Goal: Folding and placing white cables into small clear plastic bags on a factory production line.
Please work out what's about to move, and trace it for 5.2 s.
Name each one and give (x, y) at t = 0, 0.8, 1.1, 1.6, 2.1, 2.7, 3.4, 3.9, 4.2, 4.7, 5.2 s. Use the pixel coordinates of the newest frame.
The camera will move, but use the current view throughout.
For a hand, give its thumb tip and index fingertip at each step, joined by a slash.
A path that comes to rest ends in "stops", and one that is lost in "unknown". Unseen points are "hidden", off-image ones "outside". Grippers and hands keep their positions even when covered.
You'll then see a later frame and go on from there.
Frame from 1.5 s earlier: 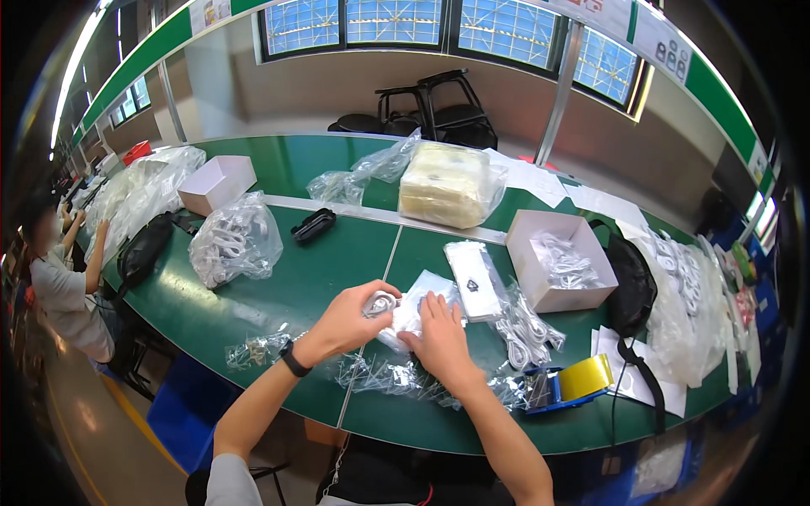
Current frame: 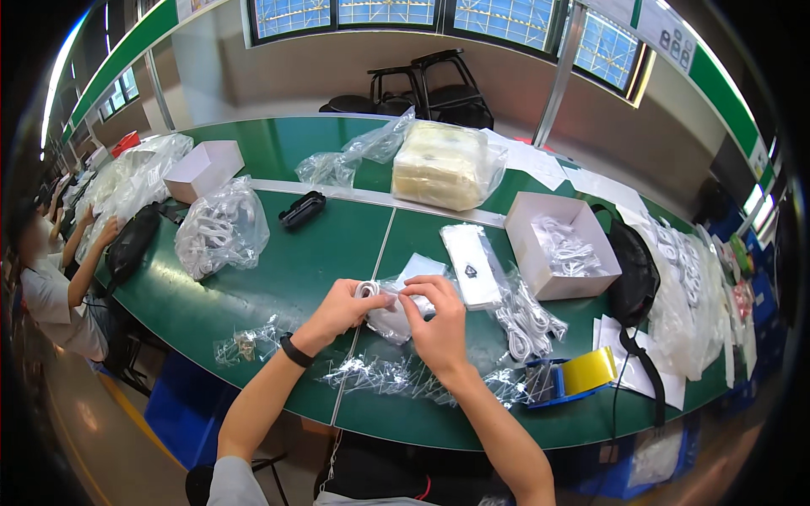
coiled white cable: (367, 292) (384, 315) (367, 298) (340, 278) (248, 283) (375, 261) (390, 250) (381, 281) (417, 262) (436, 319) (431, 350)
small clear plastic bag: (397, 304) (417, 290) (425, 279) (409, 285) (426, 277) (424, 263) (430, 258) (385, 223) (381, 236) (406, 273) (403, 301)
left hand: (389, 300)/(389, 306) (404, 332)/(405, 325) (399, 307)/(400, 294) (377, 283)/(364, 275) (265, 265)/(271, 269) (413, 263)/(404, 265) (431, 248)/(427, 255) (361, 201)/(359, 196) (375, 233)/(374, 212) (396, 257)/(394, 250) (400, 287)/(394, 279)
right hand: (406, 298)/(410, 294) (438, 281)/(444, 278) (460, 267)/(457, 269) (449, 272)/(442, 274) (460, 269)/(455, 271) (457, 270)/(456, 267) (395, 294)/(383, 290) (394, 305)/(392, 289) (434, 284)/(420, 271) (435, 279)/(440, 279) (411, 302)/(412, 298)

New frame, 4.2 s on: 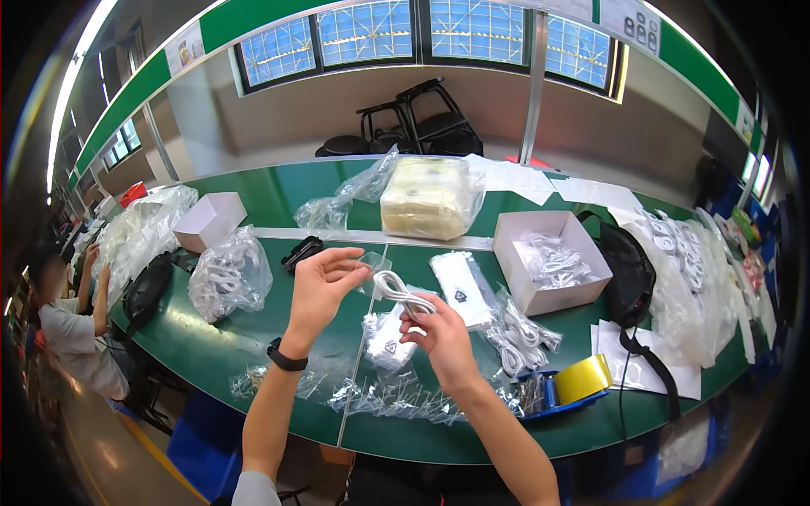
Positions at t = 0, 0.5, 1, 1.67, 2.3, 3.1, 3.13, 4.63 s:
coiled white cable: (402, 293) (425, 343) (420, 371) (443, 335) (452, 321) (424, 313) (424, 313) (414, 337)
small clear plastic bag: (371, 273) (397, 305) (393, 330) (392, 295) (395, 337) (397, 332) (397, 333) (415, 337)
left hand: (363, 271)/(361, 252) (382, 291)/(381, 285) (385, 317)/(379, 311) (389, 306)/(391, 302) (412, 341)/(411, 324) (400, 325)/(404, 312) (402, 326)/(406, 312) (434, 353)/(424, 325)
right hand: (419, 312)/(406, 301) (419, 307)/(426, 306) (397, 330)/(399, 327) (458, 284)/(444, 301) (454, 285)/(460, 299) (430, 300)/(434, 296) (429, 301)/(433, 297) (428, 313)/(434, 307)

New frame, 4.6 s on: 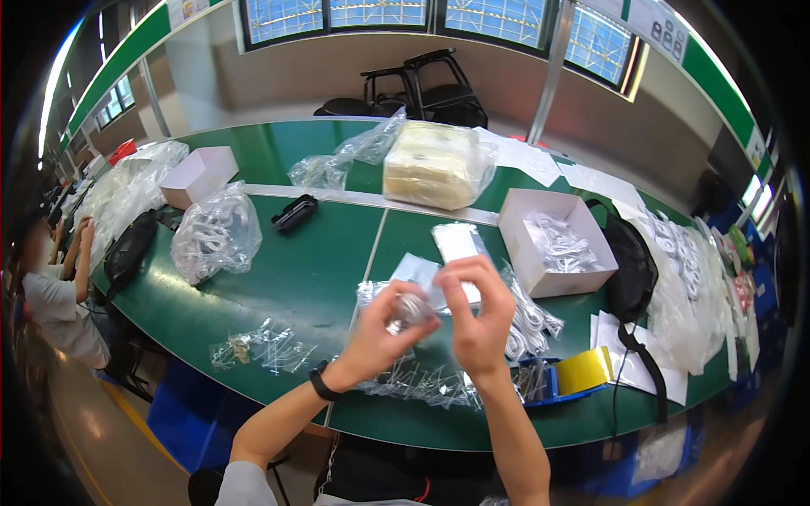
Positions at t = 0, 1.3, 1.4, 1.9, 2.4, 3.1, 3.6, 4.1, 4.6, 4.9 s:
coiled white cable: (410, 311) (558, 303) stops
small clear plastic bag: (413, 311) (558, 303) stops
small clear plastic bag: hidden hidden hidden hidden (407, 316) (381, 262) (339, 251) (362, 268) (383, 297) (385, 303)
left hand: (434, 330)/(425, 299) (364, 319)/(346, 318) (363, 317)/(348, 317) (370, 378)/(359, 369) (361, 370)/(345, 352) (369, 246)/(373, 244) (326, 223)/(330, 230) (362, 241)/(365, 246) (390, 274)/(389, 289) (390, 277)/(397, 288)
right hand: (435, 287)/(442, 280) (435, 325)/(453, 325) (402, 344)/(425, 348) (404, 336)/(420, 341) (406, 312)/(412, 315) (395, 242)/(405, 232) (234, 306)/(229, 286) (225, 257)/(231, 249) (216, 262)/(225, 256) (206, 257)/(206, 248)

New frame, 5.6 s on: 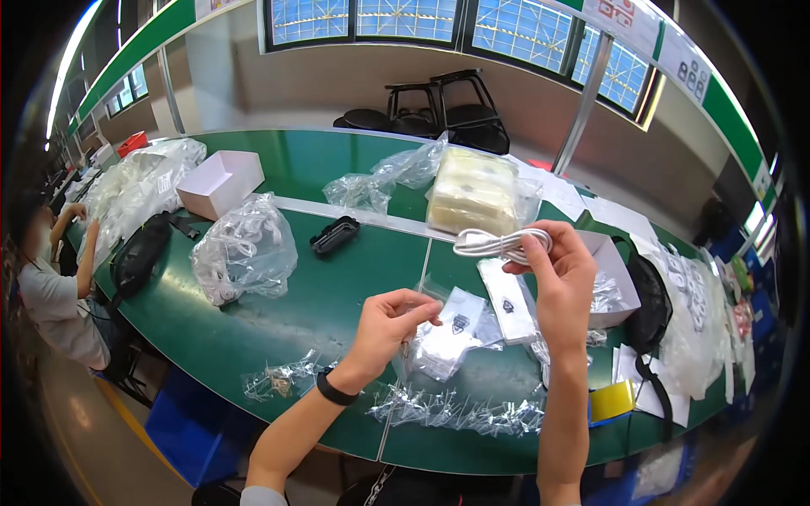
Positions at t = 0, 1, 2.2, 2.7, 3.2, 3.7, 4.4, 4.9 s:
coiled white cable: (501, 244) (461, 295) (466, 293) (449, 299) (460, 288) (447, 298) (441, 335) (436, 339)
small clear plastic bag: (424, 323) (410, 345) (438, 321) (441, 316) (445, 317) (438, 323) (437, 337) (433, 337)
left hand: (436, 306)/(435, 309) (411, 294)/(438, 308) (429, 299)/(436, 319) (438, 281)/(450, 298) (461, 313)/(445, 283) (441, 317)/(441, 288) (439, 327)/(448, 308) (436, 327)/(443, 309)
right hand: (527, 237)/(524, 230) (480, 274)/(475, 268) (486, 277)/(484, 268) (474, 277)/(468, 268) (474, 271)/(474, 260) (457, 282)/(463, 272) (455, 292)/(475, 285) (450, 297)/(471, 292)

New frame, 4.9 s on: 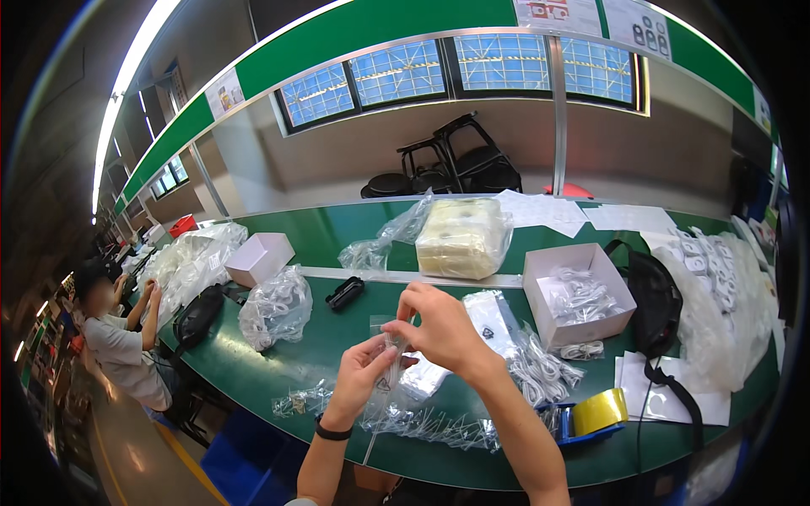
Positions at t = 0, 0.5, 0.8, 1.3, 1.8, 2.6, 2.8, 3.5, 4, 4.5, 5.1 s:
coiled white cable: (391, 358) (383, 358) (387, 357) (524, 369) hidden hidden hidden hidden hidden hidden hidden
small clear plastic bag: (389, 357) (383, 359) (386, 358) (524, 369) hidden hidden hidden hidden hidden hidden hidden
coiled white cable: hidden hidden hidden hidden hidden hidden hidden hidden (281, 335) (325, 333) (357, 308)
small clear plastic bag: hidden hidden hidden hidden hidden hidden hidden (404, 310) (416, 306) (392, 300) (382, 317)
loose stack of printed clear bags: (425, 372) (425, 372) (425, 372) (425, 372) (448, 349) (416, 307) (394, 311) stops
neat white stack of plastic bags: (489, 324) (489, 324) (489, 324) (489, 324) (473, 317) (468, 321) (471, 319) (464, 327) stops
left hand: (393, 350)/(405, 337) (362, 326)/(383, 317) (361, 322)/(388, 309) (307, 310)/(301, 306) (461, 381)/(435, 339) (411, 328)/(403, 296) (377, 334)/(372, 320) (281, 309)/(280, 299) (280, 343)/(282, 330) (345, 343)/(344, 334) (373, 301)/(378, 298)
right hand: (392, 324)/(411, 320) (383, 353)/(395, 328) (381, 340)/(382, 336) (516, 323)/(520, 320) (468, 327)/(476, 316) (455, 320)/(467, 307) (431, 328)/(440, 306) (403, 330)/(410, 325) (416, 304)/(419, 310) (407, 293)/(399, 305) (382, 320)/(385, 309)

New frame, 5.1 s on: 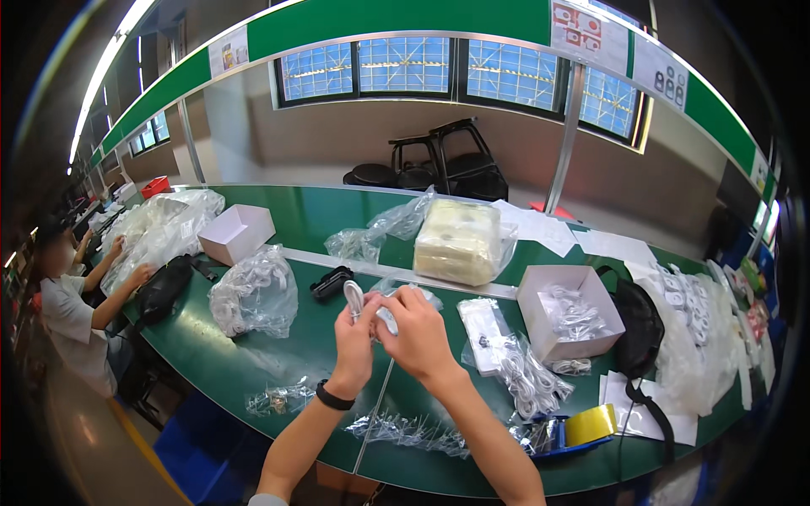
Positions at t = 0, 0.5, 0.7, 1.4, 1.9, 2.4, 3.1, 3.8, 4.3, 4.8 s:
coiled white cable: (356, 304) (379, 317) (398, 288) (434, 287) (431, 297) (431, 296) (415, 294) (414, 310) (422, 306) (410, 313)
small clear plastic bag: (383, 316) (392, 340) (378, 330) (396, 348) (398, 343) (397, 342) (388, 322) (397, 331) (404, 338) (405, 346)
left hand: (375, 298)/(378, 295) (390, 319)/(388, 317) (386, 312)/(385, 311) (393, 321)/(399, 322) (398, 331)/(396, 317) (391, 326)/(392, 312) (377, 315)/(377, 302) (381, 318)/(383, 327) (399, 332)/(401, 320) (406, 333)/(407, 316)
right hand: (384, 319)/(389, 308) (378, 313)/(387, 302) (411, 282)/(416, 278) (441, 272)/(444, 275) (440, 274)/(444, 276) (445, 271)/(449, 275) (429, 277)/(434, 285) (435, 281)/(434, 285) (435, 285)/(432, 286) (407, 301)/(416, 295)

